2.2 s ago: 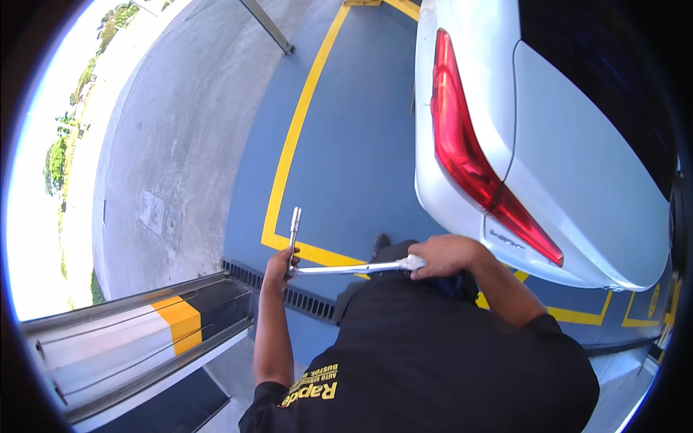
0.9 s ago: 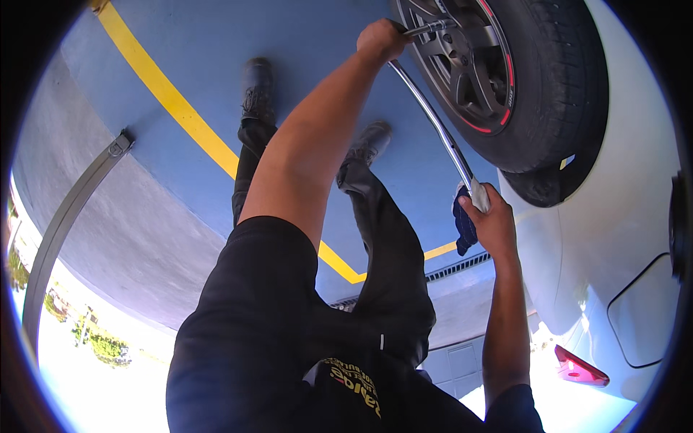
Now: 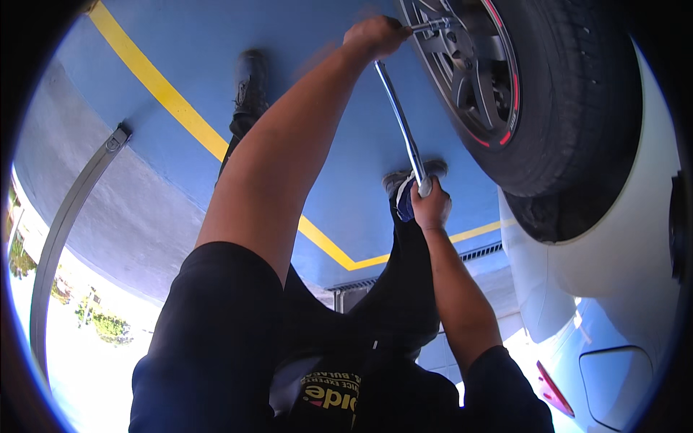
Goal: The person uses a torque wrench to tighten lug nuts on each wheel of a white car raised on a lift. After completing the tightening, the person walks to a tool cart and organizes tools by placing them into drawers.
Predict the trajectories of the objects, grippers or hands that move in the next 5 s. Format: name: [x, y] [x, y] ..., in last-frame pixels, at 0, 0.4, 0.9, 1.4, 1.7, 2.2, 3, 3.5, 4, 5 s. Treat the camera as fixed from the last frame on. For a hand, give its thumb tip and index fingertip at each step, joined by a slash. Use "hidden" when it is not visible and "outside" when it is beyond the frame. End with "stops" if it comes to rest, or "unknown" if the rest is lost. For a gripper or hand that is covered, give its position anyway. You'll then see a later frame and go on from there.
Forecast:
chrome torque wrench: [416, 162] [410, 199] [437, 216] [433, 200] [428, 191] [425, 211] [433, 197] [440, 203] [425, 182] [430, 202]
chrome extension bar: [420, 27] [406, 46] [430, 55] [439, 56] [437, 52] [432, 56] [432, 67] [449, 64] [436, 64] [433, 72]
chrome deep socket: [443, 24] [439, 39] [462, 49] [468, 51] [461, 48] [462, 49] [461, 62] [471, 61] [460, 60] [462, 65]
navy and white cloth glove: [407, 199] [404, 255] [429, 288] [425, 249] [424, 231] [414, 263] [426, 246] [430, 251] [418, 217] [423, 251]
left hand: [410, 29]/[399, 32] [401, 50]/[396, 58] [422, 69]/[412, 62] [434, 70]/[425, 58] [436, 60]/[429, 63] [422, 59]/[421, 67] [424, 75]/[417, 69] [442, 68]/[438, 64] [437, 68]/[416, 80] [424, 75]/[417, 84]
right hand: [416, 181]/[425, 183] [412, 240]/[426, 239] [433, 269]/[448, 267] [430, 231]/[441, 234] [431, 222]/[441, 226] [419, 247]/[435, 250] [431, 228]/[444, 230] [435, 236]/[447, 234] [425, 205]/[435, 206] [429, 235]/[440, 239]

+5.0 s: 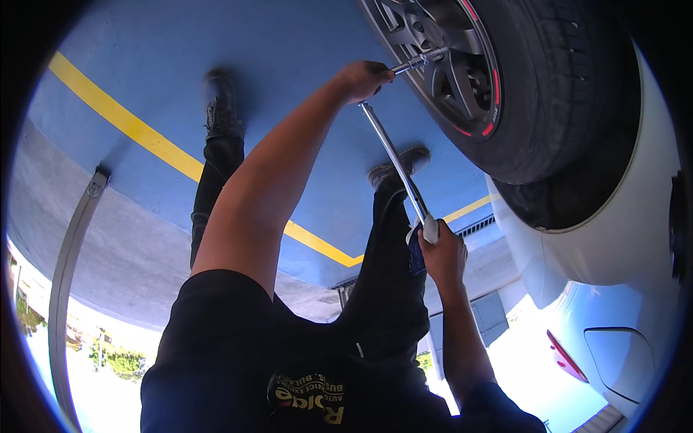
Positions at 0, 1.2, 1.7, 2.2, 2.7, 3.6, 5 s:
chrome torque wrench: [417, 199] [432, 183] [405, 167] [396, 178] [98, 290] hidden hidden
chrome extension bar: [402, 68] [399, 38] [386, 38] [348, 68] [64, 243] hidden hidden
chrome deep socket: [431, 56] [419, 31] [409, 30] [372, 52] [42, 216] hidden hidden
navy and white cloth glove: [418, 247] [434, 236] [405, 207] [412, 235] [159, 363] hidden hidden
left hand: [393, 74]/[387, 82] [393, 41]/[388, 43] [383, 44]/[372, 53] [344, 76]/[339, 80] [69, 253]/[73, 247] unknown
right hand: [421, 231]/[433, 233] [436, 221]/[452, 213] [408, 190]/[418, 188] [410, 224]/[421, 210] [144, 379]/[116, 282] unknown

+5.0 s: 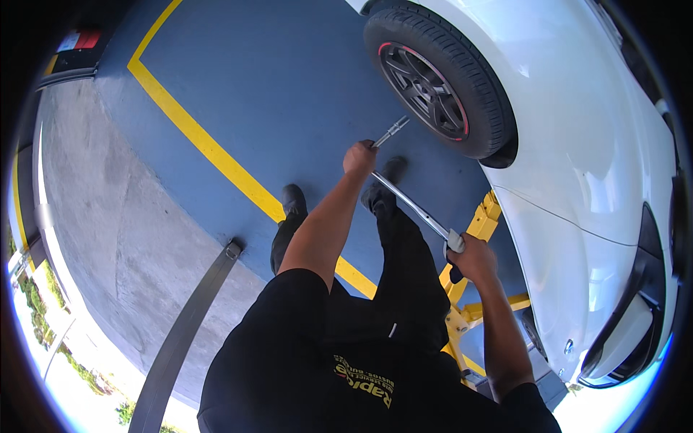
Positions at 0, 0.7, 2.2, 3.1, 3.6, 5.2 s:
chrome torque wrench: [431, 221] [437, 165] [454, 187] [455, 189] [451, 195] [440, 187]
chrome extension bar: [381, 140] [402, 99] [416, 107] [419, 106] [421, 116] [410, 121]
chrome deep socket: [400, 124] [416, 88] [429, 95] [429, 97] [436, 106] [422, 108]
navy and white cloth glove: [454, 258] [452, 193] [469, 227] [468, 218] [463, 229] [457, 211]
left hand: [377, 144]/[375, 143] [400, 106]/[397, 104] [415, 108]/[412, 117] [415, 106]/[411, 116] [417, 119]/[412, 126] [406, 125]/[404, 134]
right hand: [452, 251]/[461, 243] [446, 184]/[456, 184] [467, 217]/[477, 213] [463, 210]/[472, 205] [459, 221]/[470, 214] [453, 207]/[462, 199]

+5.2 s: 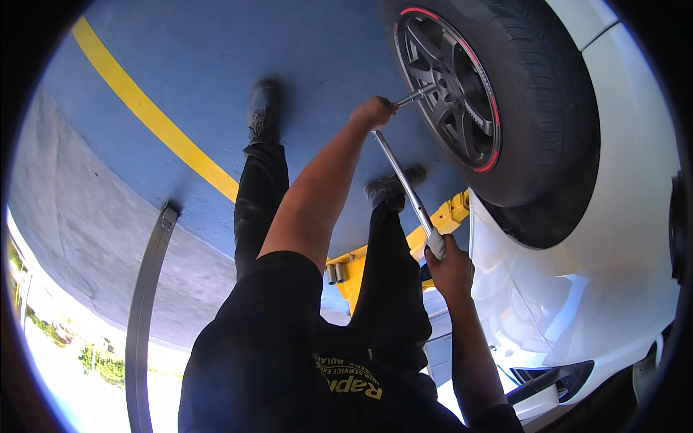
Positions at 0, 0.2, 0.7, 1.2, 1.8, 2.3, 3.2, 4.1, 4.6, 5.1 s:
chrome torque wrench: [419, 210] [427, 199] [437, 200] [420, 197] [364, 262] hidden hidden hidden hidden hidden
chrome extension bar: [405, 101] [414, 90] [419, 88] [409, 90] [277, 161] hidden hidden hidden hidden hidden
chrome deep socket: [427, 90] [436, 82] [438, 82] [430, 81] [298, 142] hidden hidden hidden hidden hidden
navy and white cloth glove: [431, 255] [435, 238] [442, 245] [424, 234] [417, 315] hidden hidden hidden hidden hidden
left hand: [399, 106]/[392, 112] [410, 96]/[400, 98] [414, 88]/[404, 97] [403, 104]/[393, 94] [269, 179]/[276, 161] unknown
right hand: [428, 251]/[441, 242] [431, 236]/[444, 229] [442, 236]/[456, 229] [424, 226]/[435, 221] [404, 327]/[412, 294] unknown

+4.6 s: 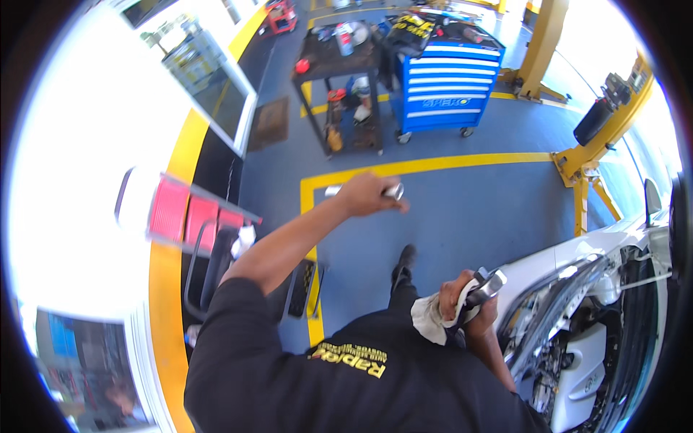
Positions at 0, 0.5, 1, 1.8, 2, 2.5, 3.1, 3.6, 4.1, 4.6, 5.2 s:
chrome torque wrench: [472, 300] [474, 77] [505, 52] [384, 20] [349, 54] [349, 62] [360, 58] stops
chrome extension bar: [374, 192] [381, 109] [394, 58] [406, 108] [390, 121] [348, 91] [454, 46] [500, 80] [480, 70] [488, 82] [468, 70]
chrome deep socket: [334, 192] [383, 95] [398, 54] [387, 101] [372, 114] [343, 83] [377, 35] [438, 68] [420, 83] [406, 60] [376, 60]
navy and white cloth glove: [439, 314] [457, 81] [495, 54] [391, 28] [355, 60] [350, 62] [465, 37] [508, 84] [488, 70] [497, 84] [476, 74]
black fender cover with yellow lettering: [412, 30] [412, 30] [412, 30] [412, 30] [412, 30] [412, 30] [412, 30] [412, 30] [412, 30] [404, 39] [384, 38]
blue tool drawer with sockets: [455, 50] [455, 50] [455, 50] [455, 50] [455, 50] [455, 50] [455, 50] [462, 53] [461, 59] [465, 77] [464, 77]
left hand: [416, 207]/[395, 196] [383, 101]/[389, 108] [400, 57]/[402, 64] [398, 99]/[401, 106] [382, 111]/[384, 118] [355, 84]/[355, 91] [396, 41]/[393, 45] [431, 58]/[433, 60] [420, 72]/[423, 81] [407, 46]/[402, 53] [378, 50]/[376, 56]
right hand: [498, 287]/[458, 288] [463, 64]/[462, 69] [494, 44]/[495, 49] [385, 20]/[376, 21] [345, 53]/[339, 49] [351, 62]/[348, 63] [457, 35]/[454, 41] [501, 78]/[502, 81] [490, 74]/[486, 67] [493, 84]/[496, 81] [477, 75]/[475, 70]

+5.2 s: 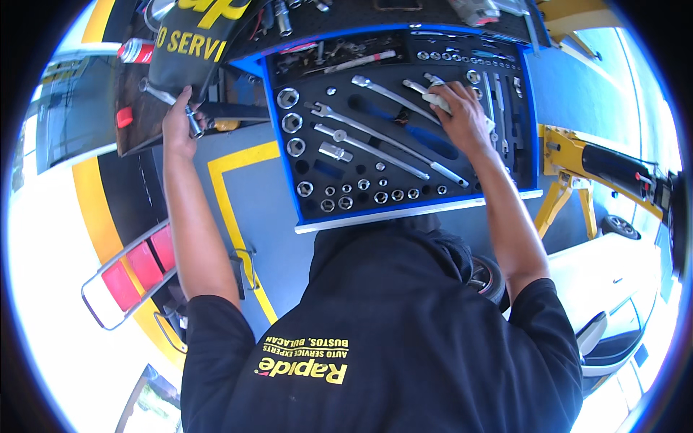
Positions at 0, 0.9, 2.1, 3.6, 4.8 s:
chrome extension bar: [420, 90] hidden [402, 86] [430, 96] [430, 96]
chrome deep socket: [194, 122] [306, 184] hidden hidden [159, 96]
navy and white cloth glove: [440, 103] [420, 85] [405, 82] [196, 80] hidden
black fender cover with yellow lettering: [200, 38] hidden outside [144, 67] [232, 90]
left hand: [191, 90]/[195, 97] [293, 170]/[317, 158] outside [96, 90]/[111, 60] [154, 77]/[160, 81]
right hand: [441, 108]/[439, 91] [417, 83]/[412, 70] [402, 84]/[415, 75] [180, 42]/[168, 61] [256, 96]/[251, 96]

